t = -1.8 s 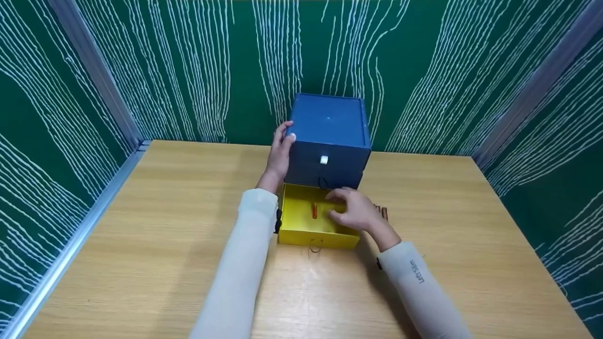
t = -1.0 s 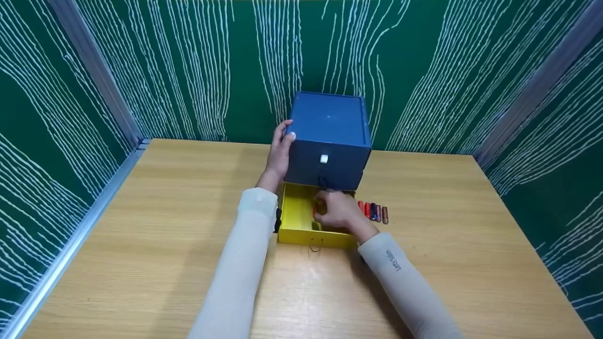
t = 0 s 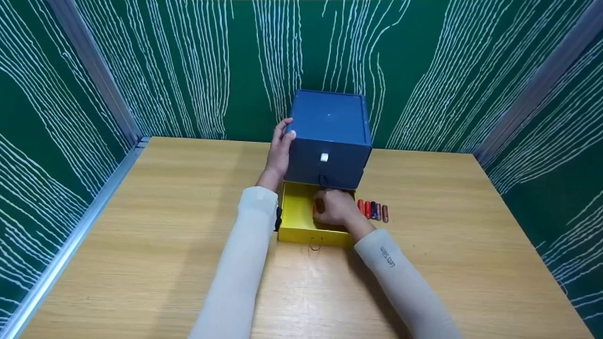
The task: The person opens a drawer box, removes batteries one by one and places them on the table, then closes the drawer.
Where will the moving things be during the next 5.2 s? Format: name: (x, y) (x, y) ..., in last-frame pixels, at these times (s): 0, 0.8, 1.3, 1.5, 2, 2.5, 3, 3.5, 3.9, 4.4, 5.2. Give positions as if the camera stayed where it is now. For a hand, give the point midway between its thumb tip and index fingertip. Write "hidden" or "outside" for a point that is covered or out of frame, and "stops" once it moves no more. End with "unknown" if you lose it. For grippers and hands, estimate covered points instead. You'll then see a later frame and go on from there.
thin orange battery: (314, 209) (315, 210) (315, 210) (316, 211) (317, 210) (319, 209) (323, 206) (330, 202) (337, 199) (350, 200) (370, 202)
right hand: (326, 207) (326, 208) (327, 209) (327, 209) (328, 208) (330, 208) (334, 206) (341, 203) (349, 201) (361, 200) (380, 201)

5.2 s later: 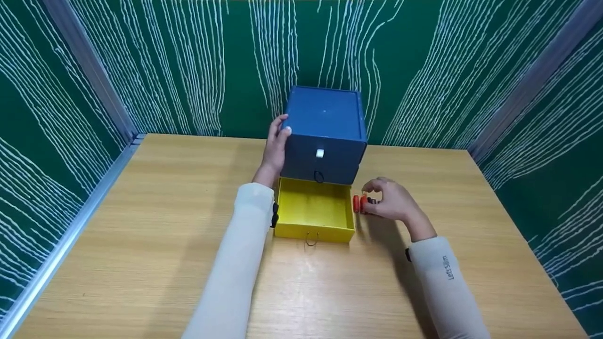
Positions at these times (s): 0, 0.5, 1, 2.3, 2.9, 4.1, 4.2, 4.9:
thin orange battery: (365, 198) (375, 198) (384, 201) (388, 206) stops
right hand: (375, 196) (384, 197) (395, 201) (398, 205) (398, 208) (392, 201) (391, 202) (379, 200)

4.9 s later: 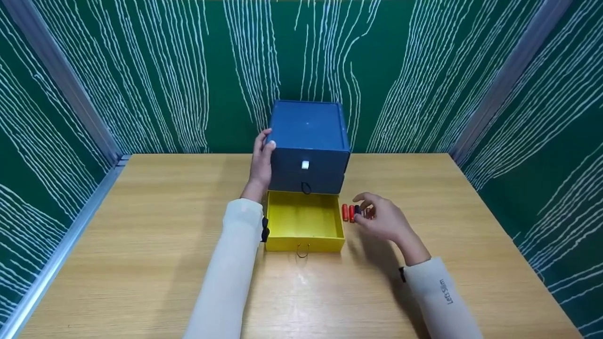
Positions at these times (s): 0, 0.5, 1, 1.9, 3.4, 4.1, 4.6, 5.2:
yellow plastic drawer: (303, 223) (303, 223) (303, 223) (303, 223) (303, 218) (303, 211) (302, 205) (303, 198)
right hand: (365, 207) (357, 214) (349, 221) (319, 252) (310, 249) (311, 238) (311, 230) (311, 218)

